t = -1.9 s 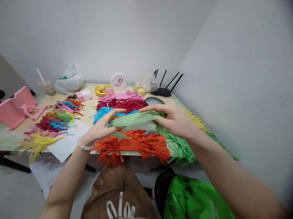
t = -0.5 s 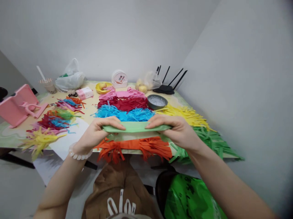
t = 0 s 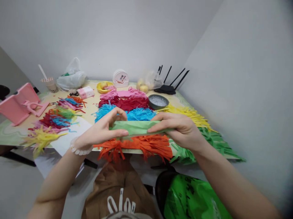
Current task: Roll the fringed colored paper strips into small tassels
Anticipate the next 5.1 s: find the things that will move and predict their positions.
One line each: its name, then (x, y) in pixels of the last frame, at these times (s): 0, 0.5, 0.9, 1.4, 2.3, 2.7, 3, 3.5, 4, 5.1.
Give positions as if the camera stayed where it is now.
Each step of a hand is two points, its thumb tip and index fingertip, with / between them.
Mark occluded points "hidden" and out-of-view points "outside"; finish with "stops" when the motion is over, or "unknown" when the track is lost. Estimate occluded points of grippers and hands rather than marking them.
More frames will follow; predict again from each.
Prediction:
light green fringed paper strip: (136, 128) (141, 129) (136, 125) (136, 125) (135, 125) (135, 125) (135, 125) (134, 130) (131, 130) (106, 124)
left hand: (128, 132)/(127, 121) (131, 129)/(125, 135) (123, 123)/(127, 124) (124, 125)/(125, 129) (124, 125)/(128, 127) (126, 125)/(126, 127) (126, 126)/(129, 124) (128, 130)/(132, 130) (122, 129)/(131, 128) unknown
right hand: (160, 126)/(149, 134) (151, 136)/(139, 119) (148, 126)/(147, 127) (149, 126)/(149, 129) (149, 127)/(145, 128) (147, 126)/(143, 126) (145, 126)/(143, 124) (145, 134)/(136, 137) (131, 132)/(128, 134) (149, 96)/(151, 95)

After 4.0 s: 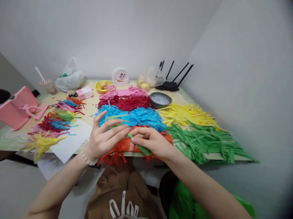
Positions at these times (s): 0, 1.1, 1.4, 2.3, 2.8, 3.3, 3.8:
light green fringed paper strip: (130, 136) (104, 128) (99, 127) (112, 153) (115, 168) (116, 166) (95, 177)
right hand: (130, 140)/(127, 141) (151, 95)/(153, 93) (154, 91)/(154, 91) (121, 143)/(121, 140) (119, 144)/(119, 144) (117, 148)/(117, 150) (111, 159)/(108, 155)

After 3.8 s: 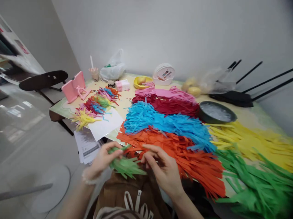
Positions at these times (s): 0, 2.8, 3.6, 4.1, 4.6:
light green fringed paper strip: (125, 163) hidden hidden hidden (87, 117)
thin white string: hidden hidden (176, 136) (246, 175) outside
left hand: (122, 150)/(120, 152) (213, 200)/(214, 185) unknown

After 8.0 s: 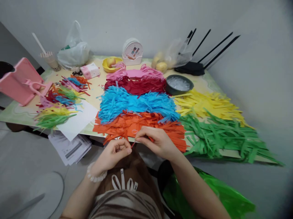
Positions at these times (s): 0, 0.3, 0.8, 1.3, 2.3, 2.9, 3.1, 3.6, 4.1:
bunch of multicolored paper tassels: (55, 108) (55, 108) (55, 108) (55, 108) (55, 108) (52, 109) (48, 110) outside (113, 147)
thin white string: (133, 145) (134, 144) (133, 145) (126, 148) (112, 147) (101, 130) (94, 128) (97, 130) hidden
left hand: (135, 150)/(129, 155) (134, 150)/(129, 155) (135, 144)/(129, 148) (115, 147)/(115, 149) (65, 114)/(69, 110) (59, 111)/(63, 107) (55, 111)/(56, 107) (1, 104)/outside (119, 132)/(120, 126)
right hand: (135, 138)/(136, 143) (135, 137)/(136, 141) (134, 142)/(134, 144) (144, 125)/(144, 129) (115, 132)/(118, 139) (92, 110)/(90, 111) (77, 106)/(78, 102) (79, 106)/(79, 102) (135, 133)/(134, 135)

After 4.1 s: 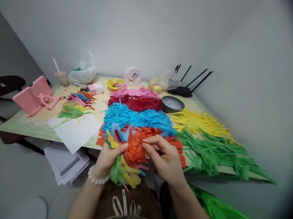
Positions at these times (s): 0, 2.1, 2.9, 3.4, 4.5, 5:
bunch of multicolored paper tassels: (126, 155) (140, 155) (140, 166) (134, 156) (137, 155) (137, 161)
left hand: (129, 143)/(127, 137) (140, 152)/(137, 155) (140, 155)/(137, 152) (133, 147)/(129, 149) (137, 155)/(133, 158) (134, 151)/(126, 158)

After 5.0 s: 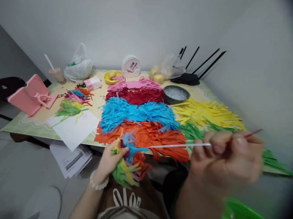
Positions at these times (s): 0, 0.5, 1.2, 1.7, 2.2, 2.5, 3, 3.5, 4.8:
bunch of multicolored paper tassels: (128, 161) (126, 159) (126, 157) (127, 158) (127, 164) (128, 167) (122, 159) (123, 159) (129, 166)
thin white string: (174, 146) hidden hidden hidden (162, 147) hidden hidden hidden (153, 146)
left hand: (129, 148)/(122, 155) (120, 145)/(123, 142) (127, 145)/(128, 142) (128, 147)/(130, 145) (129, 151)/(130, 150) (133, 155)/(133, 148) (125, 144)/(124, 142) (125, 147)/(125, 144) (132, 155)/(132, 154)
right hand: (212, 136)/(217, 139) (140, 139)/(139, 142) (134, 150)/(141, 150) (132, 148)/(140, 147) (203, 137)/(198, 140) (128, 148)/(125, 147) (134, 147)/(136, 150) (130, 149)/(135, 155) (188, 132)/(187, 134)

